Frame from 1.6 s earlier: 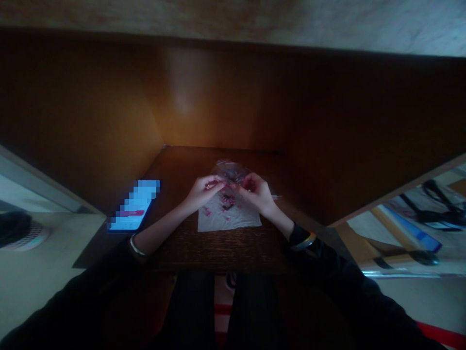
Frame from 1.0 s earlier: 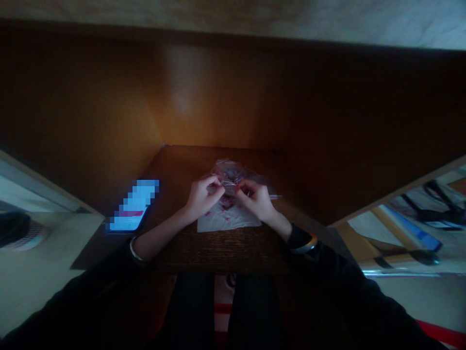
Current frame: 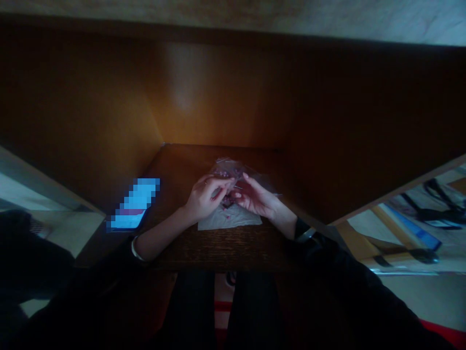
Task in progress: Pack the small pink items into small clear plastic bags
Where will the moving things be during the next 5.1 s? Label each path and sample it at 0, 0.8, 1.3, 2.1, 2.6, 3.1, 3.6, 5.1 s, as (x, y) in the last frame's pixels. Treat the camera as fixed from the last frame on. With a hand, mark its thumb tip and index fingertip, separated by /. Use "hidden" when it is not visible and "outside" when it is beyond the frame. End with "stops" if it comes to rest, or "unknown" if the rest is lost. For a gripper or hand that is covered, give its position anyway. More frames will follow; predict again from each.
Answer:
small clear plastic bag: (234, 184) (237, 182) (233, 178) (234, 175) (233, 177) (232, 177) (234, 178) (238, 192)
left hand: (226, 187)/(231, 186) (229, 187)/(232, 185) (223, 185)/(231, 182) (221, 180)/(226, 178) (224, 181)/(226, 180) (225, 180)/(223, 179) (228, 186)/(227, 173) (239, 209)/(239, 191)
right hand: (239, 174)/(230, 184) (243, 171)/(237, 176) (244, 181)/(243, 170) (246, 181)/(253, 174) (243, 182)/(250, 176) (242, 182)/(245, 177) (246, 168)/(238, 173) (241, 175)/(244, 170)

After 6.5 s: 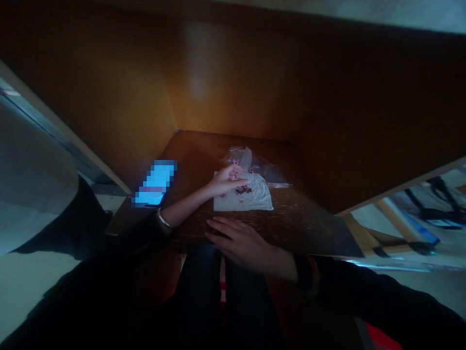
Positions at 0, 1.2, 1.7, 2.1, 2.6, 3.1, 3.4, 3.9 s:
small clear plastic bag: (243, 162) (232, 155) (242, 158) (242, 156) (246, 164) (246, 164) (247, 162) (247, 166)
left hand: (249, 183)/(245, 173) (247, 169)/(246, 167) (243, 167)/(243, 168) (244, 171)/(240, 175) (242, 167)/(238, 169) (237, 164)/(237, 168) (238, 165)/(238, 169) (241, 169)/(240, 169)
right hand: (217, 249)/(206, 239) (237, 177)/(243, 170) (248, 169)/(247, 172) (249, 169)/(247, 174) (256, 165)/(253, 172) (254, 165)/(252, 169) (254, 166)/(251, 170) (250, 168)/(247, 171)

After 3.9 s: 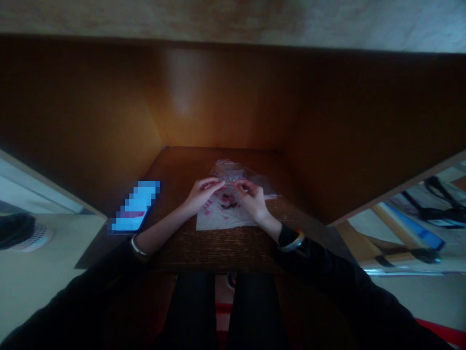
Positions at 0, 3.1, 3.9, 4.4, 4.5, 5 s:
small clear plastic bag: hidden (247, 172) (229, 192) stops
left hand: (224, 184)/(224, 184) (222, 186)/(225, 179) (228, 186)/(220, 193) (229, 189)/(227, 194) (230, 192)/(226, 195) (226, 182)/(226, 194)
right hand: (233, 183)/(232, 185) (250, 176)/(252, 177) (223, 187)/(224, 189) (223, 182)/(224, 186) (223, 182)/(225, 188) (224, 177)/(226, 188)

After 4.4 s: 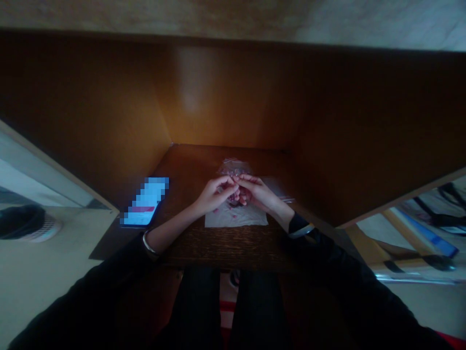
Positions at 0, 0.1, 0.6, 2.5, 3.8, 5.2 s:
small clear plastic bag: (237, 191) (237, 191) (236, 190) (238, 185) (244, 173) (243, 187)
left hand: (239, 188)/(236, 193) (240, 191)/(235, 193) (236, 181)/(235, 192) (233, 184)/(231, 180) (228, 185)/(233, 180) (235, 187)/(238, 180)

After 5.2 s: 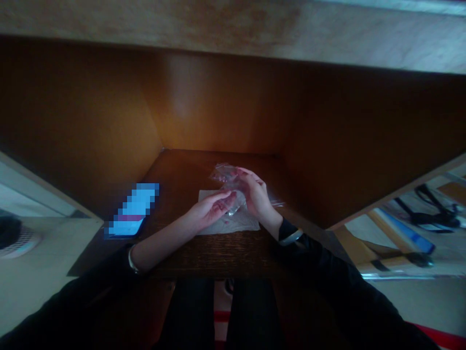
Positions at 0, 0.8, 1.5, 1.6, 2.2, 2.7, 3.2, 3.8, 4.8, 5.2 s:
small clear plastic bag: (234, 193) (229, 189) (226, 185) (226, 185) (235, 179) (232, 183) (246, 173) (243, 177) (208, 184) (212, 183)
left hand: (226, 192)/(229, 185) (221, 188)/(224, 184) (218, 185)/(222, 179) (218, 184)/(222, 179) (215, 182)/(220, 179) (217, 190)/(224, 185) (218, 186)/(226, 188) (221, 186)/(227, 187) (229, 201)/(222, 180) (228, 200)/(224, 183)
right hand: (239, 173)/(237, 170) (238, 176)/(236, 173) (229, 179)/(228, 177) (228, 181)/(227, 179) (223, 186)/(221, 179) (219, 191)/(221, 192) (236, 175)/(232, 178) (235, 179)/(234, 183) (267, 226)/(263, 223) (271, 233)/(267, 235)

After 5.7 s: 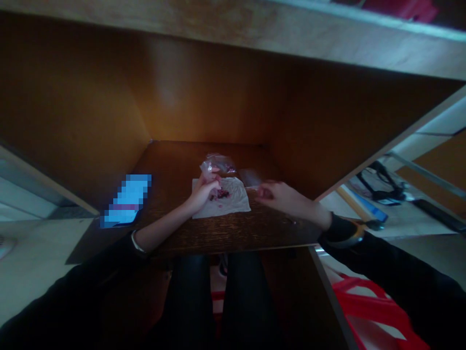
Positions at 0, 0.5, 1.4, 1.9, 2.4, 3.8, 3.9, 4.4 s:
small clear plastic bag: (208, 171) (208, 172) (218, 181) (221, 182) stops
left hand: (220, 185)/(219, 170) (219, 182)/(220, 169) (222, 173)/(226, 174) (223, 173)/(226, 178) (223, 176)/(225, 172) (218, 174)/(220, 174) stops
right hand: (255, 200)/(257, 200) (294, 217)/(295, 220) (227, 162)/(225, 172) (229, 166)/(233, 177) (226, 169)/(224, 173) (225, 169)/(220, 168) stops

